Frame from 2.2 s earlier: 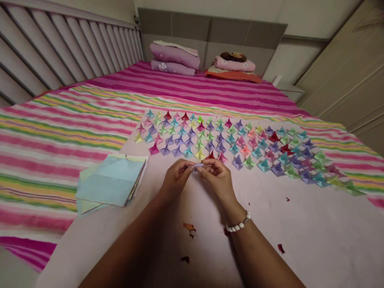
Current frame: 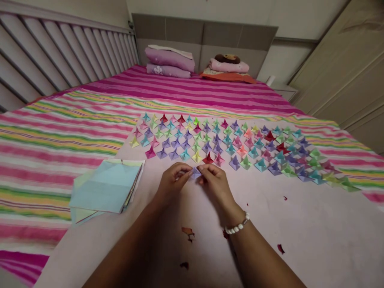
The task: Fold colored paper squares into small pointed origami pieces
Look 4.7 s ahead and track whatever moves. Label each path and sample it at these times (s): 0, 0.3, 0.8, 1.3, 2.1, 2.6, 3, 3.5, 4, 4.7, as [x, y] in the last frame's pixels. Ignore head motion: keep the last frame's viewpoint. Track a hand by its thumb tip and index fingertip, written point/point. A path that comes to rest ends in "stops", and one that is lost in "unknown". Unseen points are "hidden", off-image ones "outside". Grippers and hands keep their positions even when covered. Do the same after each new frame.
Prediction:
small purple origami piece: [195, 172] [192, 174] [191, 177] [193, 178] [192, 178] [191, 178] [191, 179] [189, 173] [184, 168] [140, 151]
left hand: [192, 172]/[193, 171] [191, 172]/[192, 172] [190, 176]/[191, 176] [191, 176]/[193, 177] [183, 178]/[190, 177] [183, 179]/[192, 176] [188, 182]/[194, 179] [188, 174]/[191, 173] [182, 167]/[183, 167] [136, 152]/[137, 154]
right hand: [200, 166]/[199, 171] [195, 171]/[195, 170] [195, 175]/[192, 176] [197, 176]/[195, 175] [201, 176]/[195, 175] [201, 177]/[195, 176] [201, 177]/[195, 176] [201, 175]/[197, 167] [196, 170]/[194, 167] [192, 173]/[190, 170]

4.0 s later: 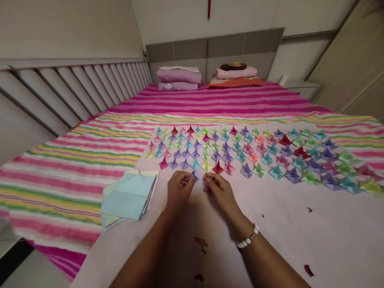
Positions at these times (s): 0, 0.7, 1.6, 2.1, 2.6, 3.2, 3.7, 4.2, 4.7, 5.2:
small purple origami piece: [194, 177] [154, 162] stops
light blue paper square: [129, 196] [129, 196] [129, 196] [129, 196] [129, 196] [129, 196] [129, 196] [129, 196] [113, 191] [112, 191]
left hand: [193, 176]/[193, 176] [152, 162]/[152, 165] [153, 199]/[139, 183] [144, 196]/[137, 184] [139, 194]/[135, 182] [142, 193]/[136, 182] [136, 188]/[128, 181] [137, 188]/[128, 182] [139, 184]/[130, 183] [140, 182]/[131, 186]
right hand: [206, 178]/[204, 176] [203, 181]/[201, 179] [202, 185]/[199, 181] [202, 185]/[199, 181] [202, 182]/[199, 179] [204, 211]/[199, 204] [224, 215]/[220, 209] stops

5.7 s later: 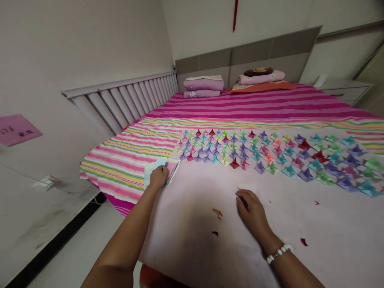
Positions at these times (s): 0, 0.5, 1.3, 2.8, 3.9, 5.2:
light blue paper square: [157, 169] [156, 170] [219, 215] [219, 208] stops
left hand: [166, 168]/[167, 171] [146, 163]/[151, 160] [221, 203]/[221, 197] [218, 200]/[225, 202] [225, 210]/[229, 210] [225, 214]/[226, 218]
right hand: [238, 197]/[235, 195] [238, 197]/[235, 195] [227, 210]/[227, 214] [243, 216]/[237, 202] [236, 210]/[243, 192] [234, 221]/[239, 223]

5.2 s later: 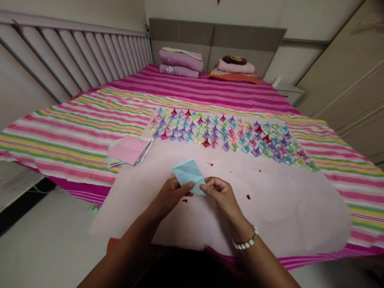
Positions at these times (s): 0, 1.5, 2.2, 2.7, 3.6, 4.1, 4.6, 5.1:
light blue paper square: [190, 177] [201, 191] [196, 185] [195, 187] stops
left hand: [194, 183]/[195, 187] [196, 185]/[194, 186] [192, 180]/[189, 181] [193, 182]/[195, 180] [194, 182]/[200, 183] [195, 183]/[201, 184] [196, 183]/[202, 185] [194, 182]/[201, 181]
right hand: [201, 187]/[205, 189] [200, 183]/[203, 170] [194, 188]/[194, 184] [205, 174]/[201, 187] [201, 180]/[199, 181] [200, 180]/[199, 179] [201, 180]/[199, 180] [198, 186]/[197, 178]

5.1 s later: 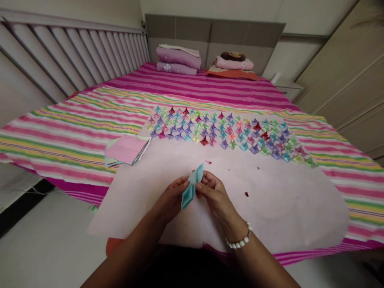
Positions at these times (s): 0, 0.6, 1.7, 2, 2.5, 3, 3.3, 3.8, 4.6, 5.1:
left hand: [191, 180]/[198, 180] [193, 180]/[199, 181] [192, 180]/[198, 179] [191, 181]/[197, 179] [191, 181]/[191, 179] [196, 185]/[189, 172] [191, 189]/[189, 172] [190, 190]/[194, 181] [196, 188]/[194, 187] [187, 178]/[187, 182]
right hand: [195, 184]/[195, 176] [196, 183]/[194, 179] [196, 183]/[195, 177] [196, 184]/[195, 177] [194, 186]/[196, 173] [195, 184]/[193, 187] [198, 186]/[190, 182] [198, 184]/[195, 183] [196, 183]/[200, 186] [187, 193]/[191, 197]

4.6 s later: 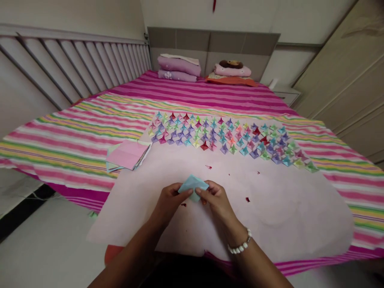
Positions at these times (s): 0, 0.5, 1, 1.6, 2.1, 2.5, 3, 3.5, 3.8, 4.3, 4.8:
left hand: [196, 193]/[195, 192] [187, 183]/[188, 187] [194, 196]/[193, 187] [192, 188]/[190, 192] [188, 190]/[183, 175] [190, 192]/[188, 179] [186, 191]/[192, 189] [190, 190]/[194, 190] [183, 183]/[182, 171] [190, 191]/[189, 186] [191, 193]/[190, 187]
right hand: [196, 188]/[200, 191] [188, 199]/[191, 203] [188, 197]/[193, 204] [199, 186]/[199, 187] [195, 189]/[197, 191] [193, 190]/[194, 192] [194, 190]/[195, 191] [195, 188]/[195, 189] [197, 184]/[199, 188] [194, 187]/[197, 187] [192, 189]/[197, 189]

